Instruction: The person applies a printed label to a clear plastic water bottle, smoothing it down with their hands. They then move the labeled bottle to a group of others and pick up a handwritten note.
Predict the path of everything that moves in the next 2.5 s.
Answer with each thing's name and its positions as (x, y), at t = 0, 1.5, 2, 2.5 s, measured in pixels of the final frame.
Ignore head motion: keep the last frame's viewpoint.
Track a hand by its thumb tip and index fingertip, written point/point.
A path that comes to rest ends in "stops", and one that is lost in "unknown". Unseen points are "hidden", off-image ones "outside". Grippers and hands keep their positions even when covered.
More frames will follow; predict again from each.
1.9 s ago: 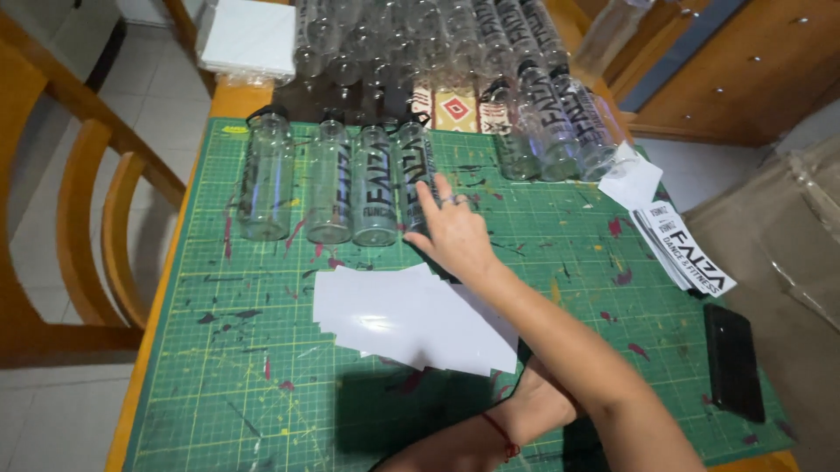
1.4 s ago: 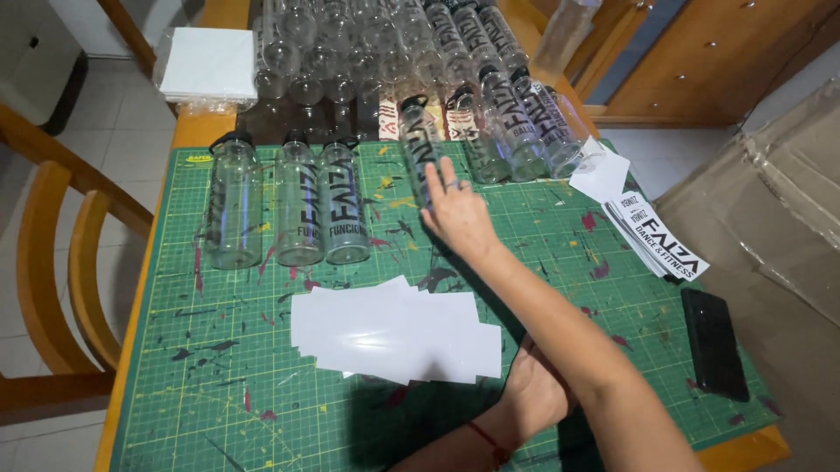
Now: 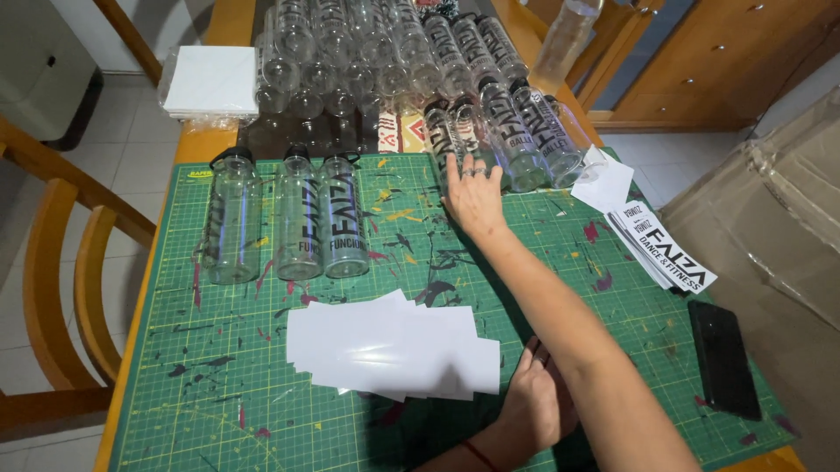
clear labeled bottle with black cap: (446, 147) (448, 28) (448, 53) hidden
right hand: (442, 200)/(452, 152) (438, 65)/(465, 25) (436, 58)/(462, 25) (421, 81)/(440, 38)

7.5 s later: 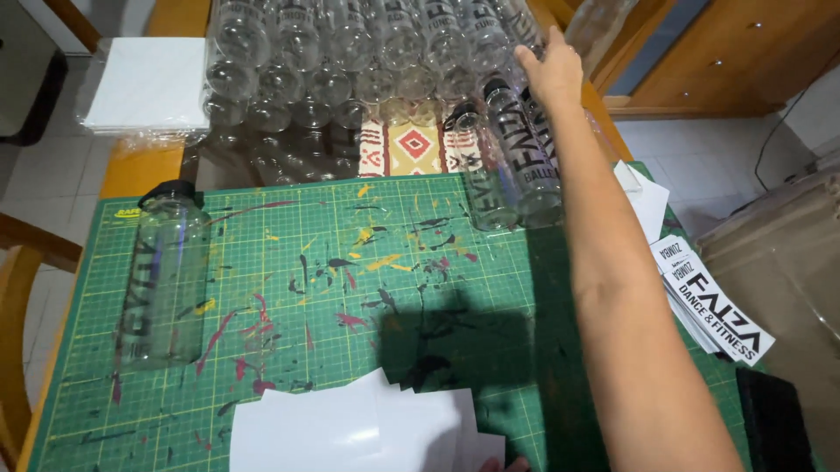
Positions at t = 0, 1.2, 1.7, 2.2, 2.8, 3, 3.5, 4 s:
clear labeled bottle with black cap: (524, 33) (564, 29) (564, 29) (564, 29) hidden hidden hidden hidden
clear labeled bottle with black cap: (164, 279) (355, 175) (519, 155) (625, 68) outside outside (527, 7) hidden
right hand: (520, 48)/(554, 28) (558, 384)/(556, 341) (610, 292)/(635, 217) (676, 122)/(695, 85) (521, 13)/outside (507, 18)/outside (504, 18)/outside (536, 9)/outside

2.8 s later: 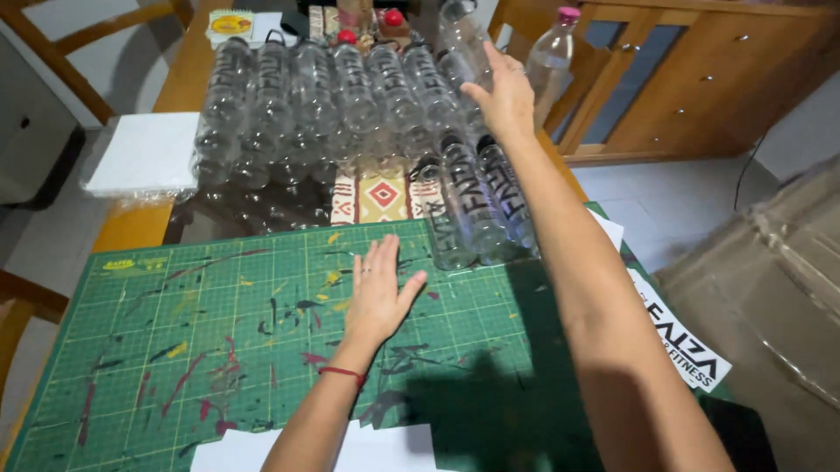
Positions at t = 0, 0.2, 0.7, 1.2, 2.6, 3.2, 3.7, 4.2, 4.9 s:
clear labeled bottle with black cap: (467, 50) (461, 59) (474, 79) hidden hidden hidden hidden hidden hidden
handwritten paper note: (608, 232) (608, 232) (608, 232) (608, 232) (608, 232) (608, 232) (608, 232) (593, 247) (588, 247)
left hand: (425, 272)/(396, 237) (426, 273)/(398, 238) (427, 275)/(403, 241) (429, 273)/(403, 240) outside (604, 358)/(598, 326) (594, 299)/(587, 262) (598, 300)/(582, 260) (596, 301)/(579, 258)
right hand: (462, 86)/(488, 39) (452, 90)/(473, 45) (451, 89)/(465, 57) (471, 83)/(488, 54) (580, 455)/(572, 434) (623, 282)/(621, 262) (602, 261)/(595, 239) (608, 244)/(606, 235) (606, 233)/(622, 223)

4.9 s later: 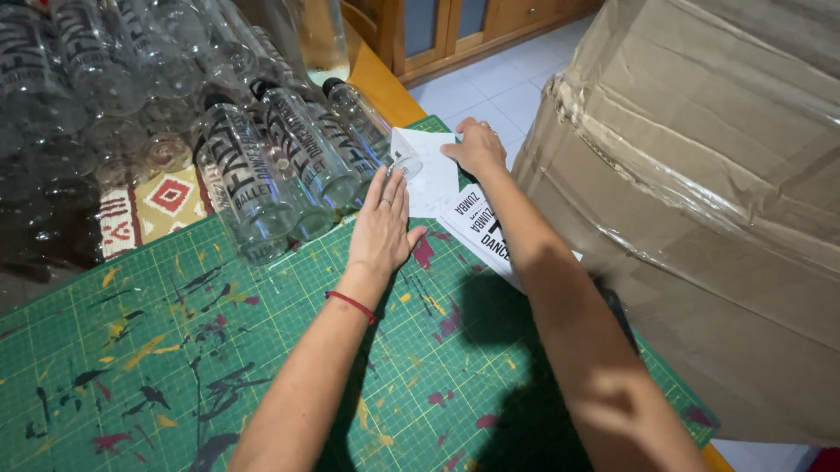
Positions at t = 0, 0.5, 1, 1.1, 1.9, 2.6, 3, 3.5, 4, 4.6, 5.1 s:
handwritten paper note: (428, 170) (435, 167) (440, 168) (441, 167) (435, 226) outside outside outside outside outside outside
left hand: (433, 231)/(408, 190) (433, 229)/(421, 196) (432, 230)/(428, 200) (432, 231)/(427, 200) (371, 331)/(343, 279) outside/(294, 468) outside outside outside outside outside
right hand: (445, 147)/(460, 130) (456, 139)/(460, 133) (469, 138)/(468, 134) (472, 131)/(471, 129) (507, 182)/(507, 177) (396, 471)/(410, 439) outside outside outside outside outside

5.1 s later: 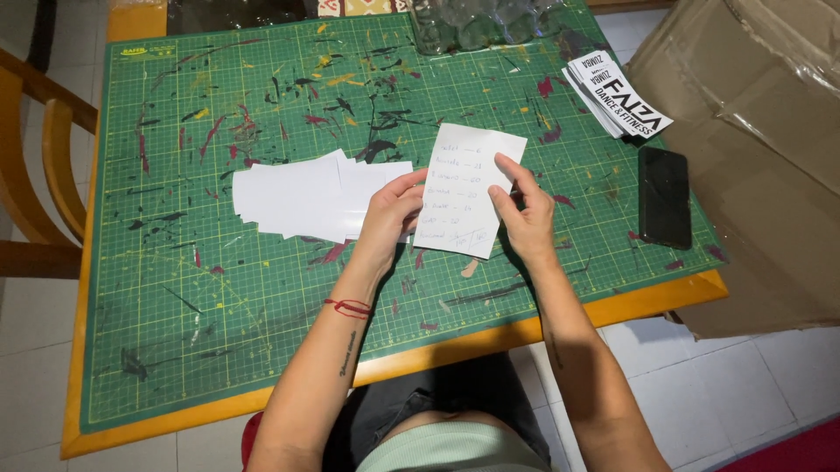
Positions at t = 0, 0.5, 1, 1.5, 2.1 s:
handwritten paper note: (469, 191) (477, 183) (477, 186) (475, 184) (467, 171)
left hand: (423, 202)/(433, 173) (428, 218)/(442, 179) (428, 217)/(441, 179) (427, 215)/(439, 177) (424, 211)/(431, 173)

